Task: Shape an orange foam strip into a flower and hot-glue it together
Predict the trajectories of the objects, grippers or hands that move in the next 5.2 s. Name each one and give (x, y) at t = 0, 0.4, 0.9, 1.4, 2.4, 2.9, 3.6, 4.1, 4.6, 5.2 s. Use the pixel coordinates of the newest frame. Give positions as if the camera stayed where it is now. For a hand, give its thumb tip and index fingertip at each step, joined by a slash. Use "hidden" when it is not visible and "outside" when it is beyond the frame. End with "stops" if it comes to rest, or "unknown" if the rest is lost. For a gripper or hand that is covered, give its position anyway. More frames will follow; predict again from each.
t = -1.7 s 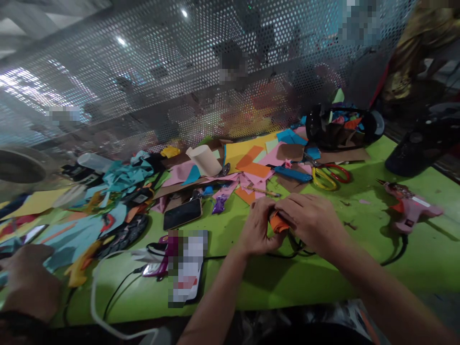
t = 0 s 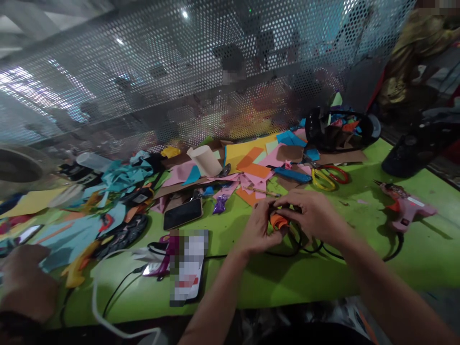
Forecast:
orange foam flower: (278, 221) (278, 221) (276, 216) (276, 213) (269, 204) (264, 206) (264, 211) stops
left hand: (283, 230)/(281, 205) (284, 230)/(279, 204) (283, 226)/(279, 206) (283, 223)/(280, 205) (270, 213)/(272, 199) (270, 216)/(267, 198) (275, 219)/(262, 199) (274, 219)/(260, 198) (276, 220)/(263, 199) (275, 221)/(266, 201)
right hand: (280, 211)/(275, 211) (280, 211)/(273, 211) (279, 220)/(268, 214) (279, 210)/(275, 207) (284, 207)/(279, 211) (284, 203)/(283, 203) (272, 209)/(284, 215) (271, 210)/(273, 212) (275, 207)/(273, 208) (276, 207)/(275, 205)

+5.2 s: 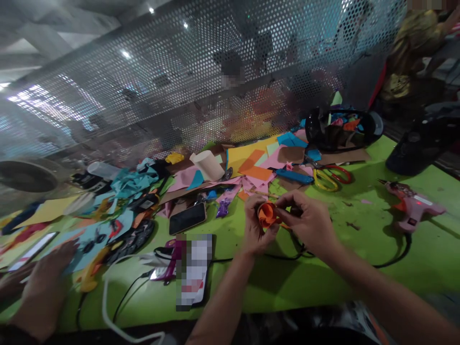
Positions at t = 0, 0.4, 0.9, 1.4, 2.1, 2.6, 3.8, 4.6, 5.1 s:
orange foam flower: (267, 215) (264, 214) (268, 216) (273, 219) (276, 221) (276, 220) (277, 223) (271, 214) (269, 210)
left hand: (276, 224)/(267, 204) (274, 221)/(262, 201) (278, 226)/(267, 203) (282, 229)/(271, 205) (285, 230)/(275, 207) (283, 229)/(275, 207) (285, 232)/(274, 205) (278, 226)/(271, 200) (271, 219)/(269, 199)
right hand: (277, 210)/(276, 208) (274, 209)/(280, 215) (282, 210)/(277, 212) (285, 210)/(281, 212) (290, 208)/(285, 214) (286, 210)/(283, 213) (280, 210)/(279, 211) (279, 205)/(275, 205) (279, 204)/(276, 204)

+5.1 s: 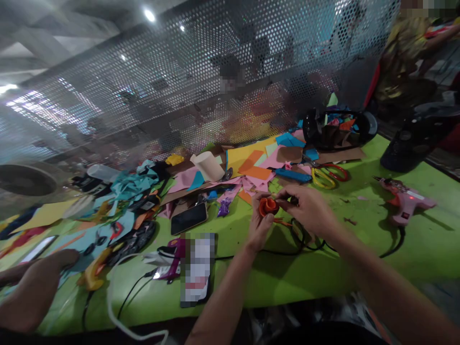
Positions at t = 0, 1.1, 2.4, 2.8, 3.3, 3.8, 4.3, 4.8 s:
orange foam flower: (269, 207) (262, 199) (275, 206) (268, 197) (267, 196) (269, 197) (270, 197) (272, 196)
left hand: (271, 215)/(269, 196) (264, 207)/(265, 190) (287, 212)/(279, 201) (273, 204)/(272, 193) (270, 205)/(272, 191) (271, 206)/(273, 190) (274, 207)/(276, 191) (271, 203)/(278, 197)
right hand: (278, 201)/(276, 201) (277, 204)/(277, 208) (279, 202)/(274, 200) (279, 201)/(275, 195) (275, 207)/(272, 209) (276, 205)/(279, 209) (279, 204)/(276, 208) (278, 206)/(275, 211)

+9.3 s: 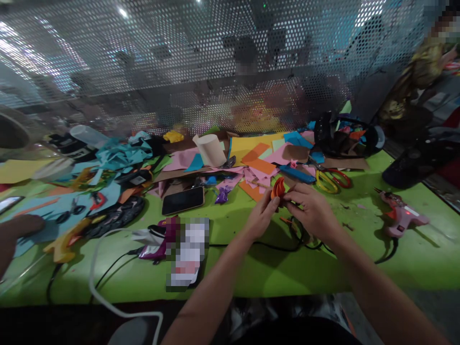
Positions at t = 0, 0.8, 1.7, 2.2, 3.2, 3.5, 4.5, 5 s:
right hand: (285, 202)/(279, 203) (284, 203)/(278, 207) (284, 203)/(277, 207) (283, 201)/(279, 204) (285, 199)/(279, 200) (283, 201)/(277, 201) (289, 197)/(287, 197) (285, 200)/(282, 203)

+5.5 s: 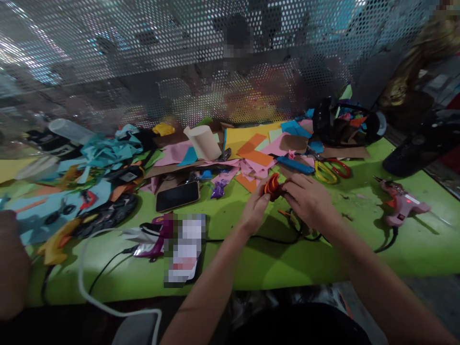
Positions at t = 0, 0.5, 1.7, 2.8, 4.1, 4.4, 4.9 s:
right hand: (283, 192)/(281, 196) (283, 190)/(280, 191) (284, 194)/(276, 194) (283, 194)/(274, 190) (280, 198)/(271, 190) (281, 195)/(274, 189) (286, 188)/(281, 186)

